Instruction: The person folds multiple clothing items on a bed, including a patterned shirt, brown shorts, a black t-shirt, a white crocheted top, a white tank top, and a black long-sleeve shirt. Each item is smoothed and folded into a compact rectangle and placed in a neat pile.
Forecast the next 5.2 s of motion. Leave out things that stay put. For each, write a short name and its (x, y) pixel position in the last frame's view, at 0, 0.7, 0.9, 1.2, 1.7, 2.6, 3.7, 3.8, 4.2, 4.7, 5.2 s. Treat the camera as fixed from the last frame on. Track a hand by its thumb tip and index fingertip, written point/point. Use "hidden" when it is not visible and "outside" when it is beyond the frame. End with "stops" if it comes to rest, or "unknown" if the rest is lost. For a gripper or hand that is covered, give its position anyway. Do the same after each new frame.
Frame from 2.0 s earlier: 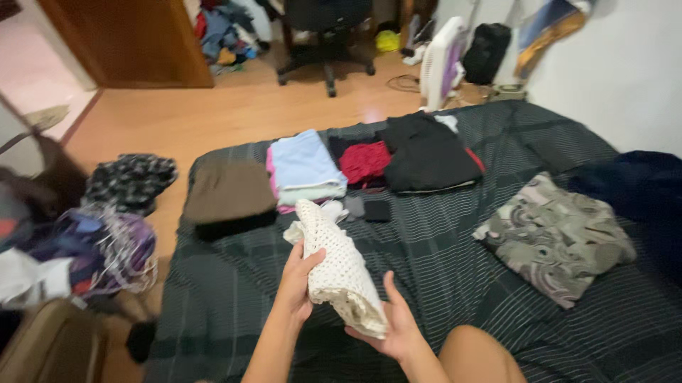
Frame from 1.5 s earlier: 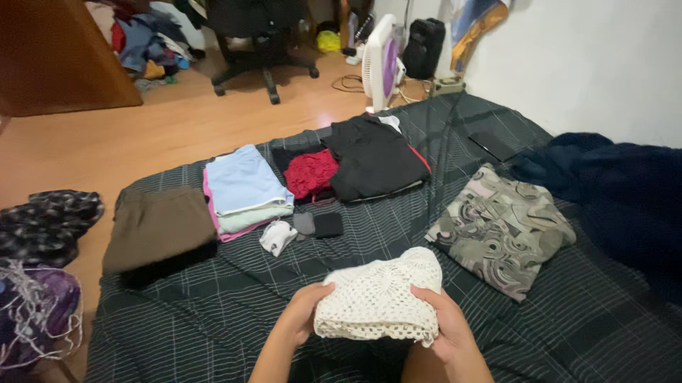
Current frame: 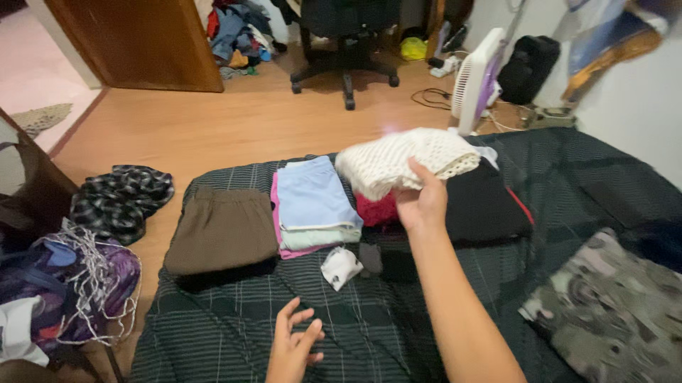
white crocheted top: (407, 162) (387, 193) stops
left hand: (317, 322)/(296, 303) (295, 325)/(274, 304) (233, 352)/(197, 326) outside outside outside outside outside outside outside outside
right hand: (412, 164)/(418, 146) (357, 241)/(375, 221) (298, 256)/(305, 225) (120, 366)/(106, 322) outside outside outside outside outside outside/(211, 336) outside/(344, 372)

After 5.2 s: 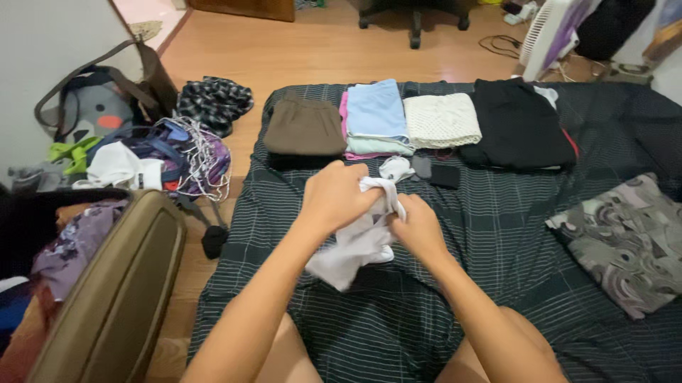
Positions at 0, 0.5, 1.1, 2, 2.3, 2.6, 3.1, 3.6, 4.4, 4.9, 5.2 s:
white tank top: (357, 236) (416, 210) (400, 206) (385, 213) (382, 210) (389, 201) (396, 198) (388, 195) (390, 234) (380, 231) (379, 227)
left hand: (379, 188)/(364, 185) (338, 169)/(358, 158) (328, 204)/(323, 189) (245, 172)/(235, 149) (244, 151)/(240, 143) (251, 128)/(259, 134) (289, 117)/(280, 85) (250, 58)/(247, 63) (380, 196)/(379, 183) (326, 274)/(316, 271) (327, 257)/(323, 258)
right hand: (389, 220)/(389, 207) (482, 186)/(477, 172) (518, 157)/(529, 139) (532, 154)/(531, 145) (540, 130)/(531, 132) (556, 128)/(541, 91) (541, 124)/(542, 99) (539, 106)/(545, 100) (494, 269)/(507, 264) (430, 273)/(437, 275) (432, 274)/(436, 268)

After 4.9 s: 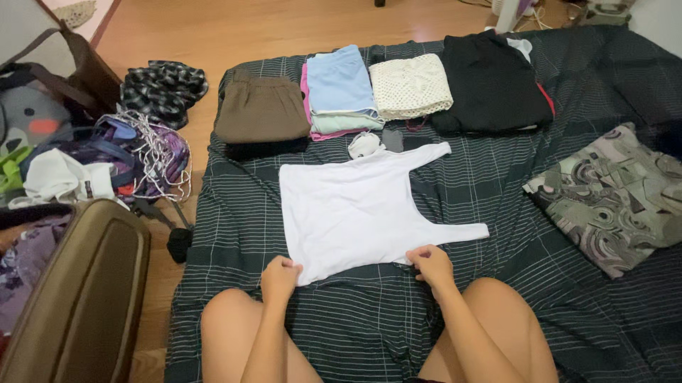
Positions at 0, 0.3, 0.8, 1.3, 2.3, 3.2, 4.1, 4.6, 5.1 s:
left hand: (300, 268)/(290, 266) (297, 252)/(294, 253) (286, 264)/(284, 258) (291, 295)/(289, 281) (287, 226)/(281, 227) (275, 180)/(270, 173) (280, 176)/(278, 171) (278, 217)/(283, 210) (289, 209)/(278, 198)
right hand: (407, 255)/(414, 254) (409, 255)/(413, 248) (424, 252)/(414, 247) (415, 272)/(407, 261) (404, 207)/(414, 208) (391, 160)/(386, 153) (388, 166)/(393, 158) (403, 198)/(396, 190) (442, 181)/(433, 166)

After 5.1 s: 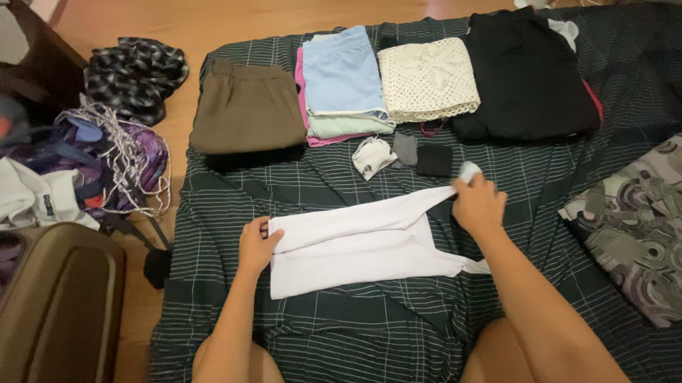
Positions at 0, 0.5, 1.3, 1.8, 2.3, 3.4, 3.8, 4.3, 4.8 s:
white tank top: (357, 247) (356, 246) (403, 226) (451, 224) (445, 226) (477, 224) (442, 223) (437, 268) (657, 313)
left hand: (281, 231)/(268, 218) (282, 236)/(263, 245) (392, 224)/(385, 217) (425, 232)/(417, 210) (444, 255)/(422, 210) (461, 254)/(462, 255) (360, 228)/(408, 234) (394, 221)/(407, 212) (541, 253)/(544, 264)
right hand: (461, 202)/(452, 183) (446, 220)/(450, 199) (371, 258)/(393, 203) (515, 231)/(488, 202) (447, 221)/(454, 196) (487, 226)/(478, 213) (486, 231)/(466, 206) (514, 282)/(476, 260) outside

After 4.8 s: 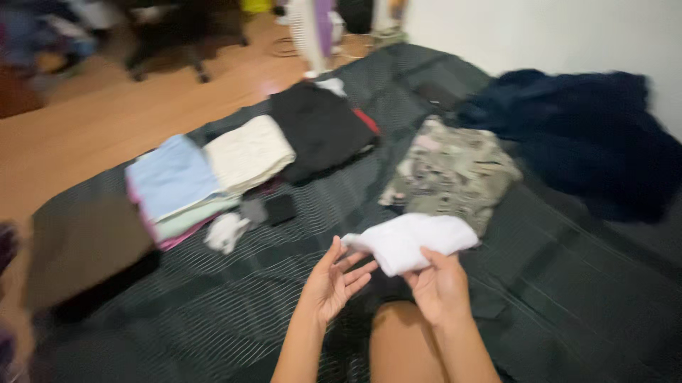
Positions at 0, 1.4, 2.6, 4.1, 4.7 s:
white tank top: (416, 240) (512, 236) stops
left hand: (335, 240)/(353, 246) (414, 239)/(408, 237) outside outside outside
right hand: (425, 247)/(427, 227) (509, 274)/(529, 280) (162, 348)/(155, 293) unknown

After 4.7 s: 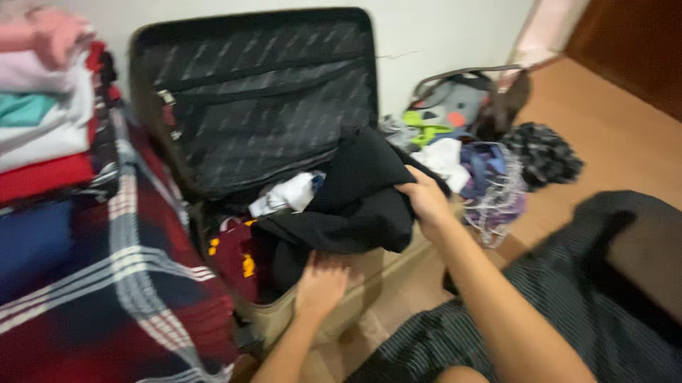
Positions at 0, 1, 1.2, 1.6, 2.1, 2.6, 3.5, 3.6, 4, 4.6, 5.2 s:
long black garment: (352, 202) outside outside outside outside outside outside outside outside outside outside
left hand: (344, 276)/(340, 262) (549, 310)/(549, 313) outside outside outside outside/(550, 342) (562, 316)/(548, 305) (528, 316)/(516, 309) (564, 347)/(542, 300) (524, 300)/(503, 285) (513, 258)/(518, 264)
right hand: (396, 188)/(388, 172) outside outside outside outside outside outside outside outside outside outside

